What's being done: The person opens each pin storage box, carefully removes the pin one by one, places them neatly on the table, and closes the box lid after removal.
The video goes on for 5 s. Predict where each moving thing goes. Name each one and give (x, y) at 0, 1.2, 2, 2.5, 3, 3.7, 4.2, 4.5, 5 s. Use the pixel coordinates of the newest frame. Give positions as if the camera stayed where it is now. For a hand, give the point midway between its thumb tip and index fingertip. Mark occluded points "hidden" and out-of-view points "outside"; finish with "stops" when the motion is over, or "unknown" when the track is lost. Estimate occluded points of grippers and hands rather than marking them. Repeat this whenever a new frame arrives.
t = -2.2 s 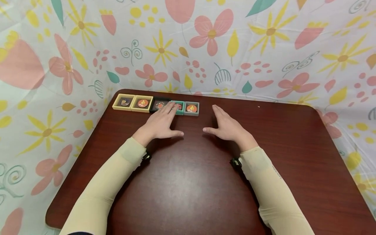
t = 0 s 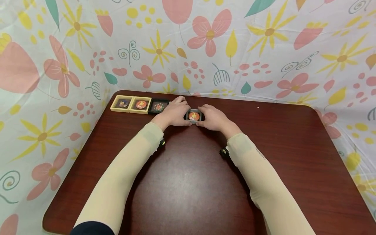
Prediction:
gray pin box with clear lid: (194, 116) (199, 140) (203, 156) stops
round orange pin: (194, 117) (199, 140) (203, 156) stops
left hand: (197, 117) (199, 142) (202, 158) (204, 159) (205, 159) (205, 159) (205, 158) (205, 159) (208, 152)
right hand: (203, 116) (207, 139) (213, 157) (214, 159) (215, 160) (215, 160) (215, 157) (215, 153) (216, 147)

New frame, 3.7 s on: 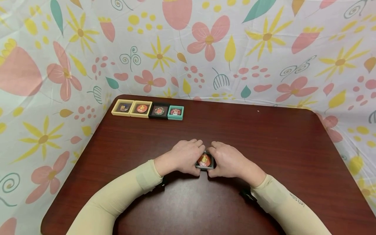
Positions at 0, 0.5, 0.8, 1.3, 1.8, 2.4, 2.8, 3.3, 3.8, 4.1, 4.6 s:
gray pin box with clear lid: (205, 161) (205, 159) (205, 160) (204, 159) (204, 157) (205, 155) stops
left hand: (205, 163) (205, 162) (205, 162) (208, 155) (209, 152) stops
right hand: (215, 163) (215, 161) (215, 156) (216, 150) (217, 147) (219, 144) (219, 136) (214, 152) (212, 158) (211, 160) (212, 162)

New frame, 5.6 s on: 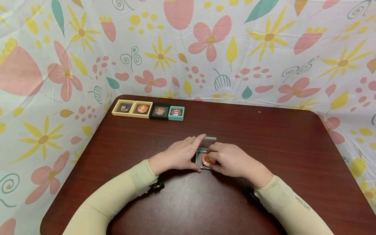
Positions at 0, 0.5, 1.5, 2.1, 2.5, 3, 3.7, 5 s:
round orange pin: (207, 160) (238, 136) (275, 130) (287, 128) (299, 124) (309, 122) stops
right hand: (216, 163) (244, 141) (281, 131) (293, 130) (306, 125) (316, 120) (319, 121) (233, 130)

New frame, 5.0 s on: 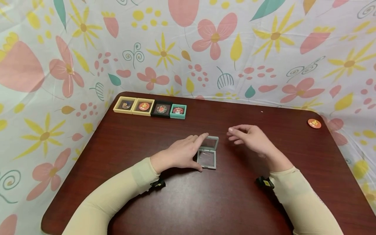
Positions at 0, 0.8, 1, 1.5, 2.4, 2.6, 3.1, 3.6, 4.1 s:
left hand: (212, 152) (212, 152) (212, 152) (213, 152) (213, 151) (213, 152) (210, 156) stops
right hand: (235, 130) (223, 140) (223, 140) (222, 140) (221, 151) (220, 154) (217, 158) stops

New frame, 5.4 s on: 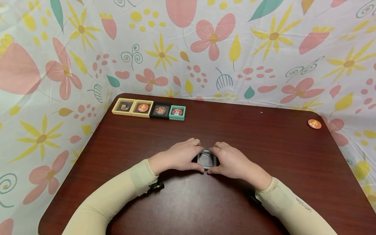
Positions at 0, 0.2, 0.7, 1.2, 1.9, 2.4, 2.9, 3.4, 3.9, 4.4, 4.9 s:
gray pin box with clear lid: (206, 159) (207, 159) (206, 160) (207, 160) (207, 160) (232, 146) (264, 133) (285, 126) (296, 120) stops
left hand: (211, 162) (210, 162) (204, 142) (188, 111) (187, 111) stops
right hand: (215, 162) (215, 161) (215, 161) (216, 163) (215, 161) (240, 146) (272, 133) (295, 126) (306, 120) (308, 119) (310, 120)

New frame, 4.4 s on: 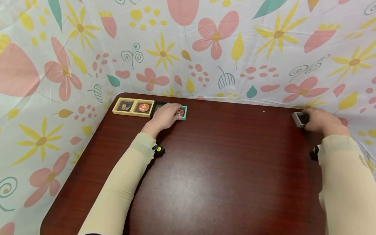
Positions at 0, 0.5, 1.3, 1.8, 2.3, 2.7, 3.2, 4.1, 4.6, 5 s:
teal pin box with red pin: (180, 112) (180, 113) (189, 120) (207, 141) (213, 152) (214, 156) stops
left hand: (188, 111) (188, 113) (194, 123) (210, 144) (215, 157) (215, 159) (217, 158) (216, 160) (216, 159) (216, 157)
right hand: (312, 119) (313, 120) (313, 120) (312, 120) (312, 120) (311, 121) (310, 119) (271, 113) (235, 137) (226, 153)

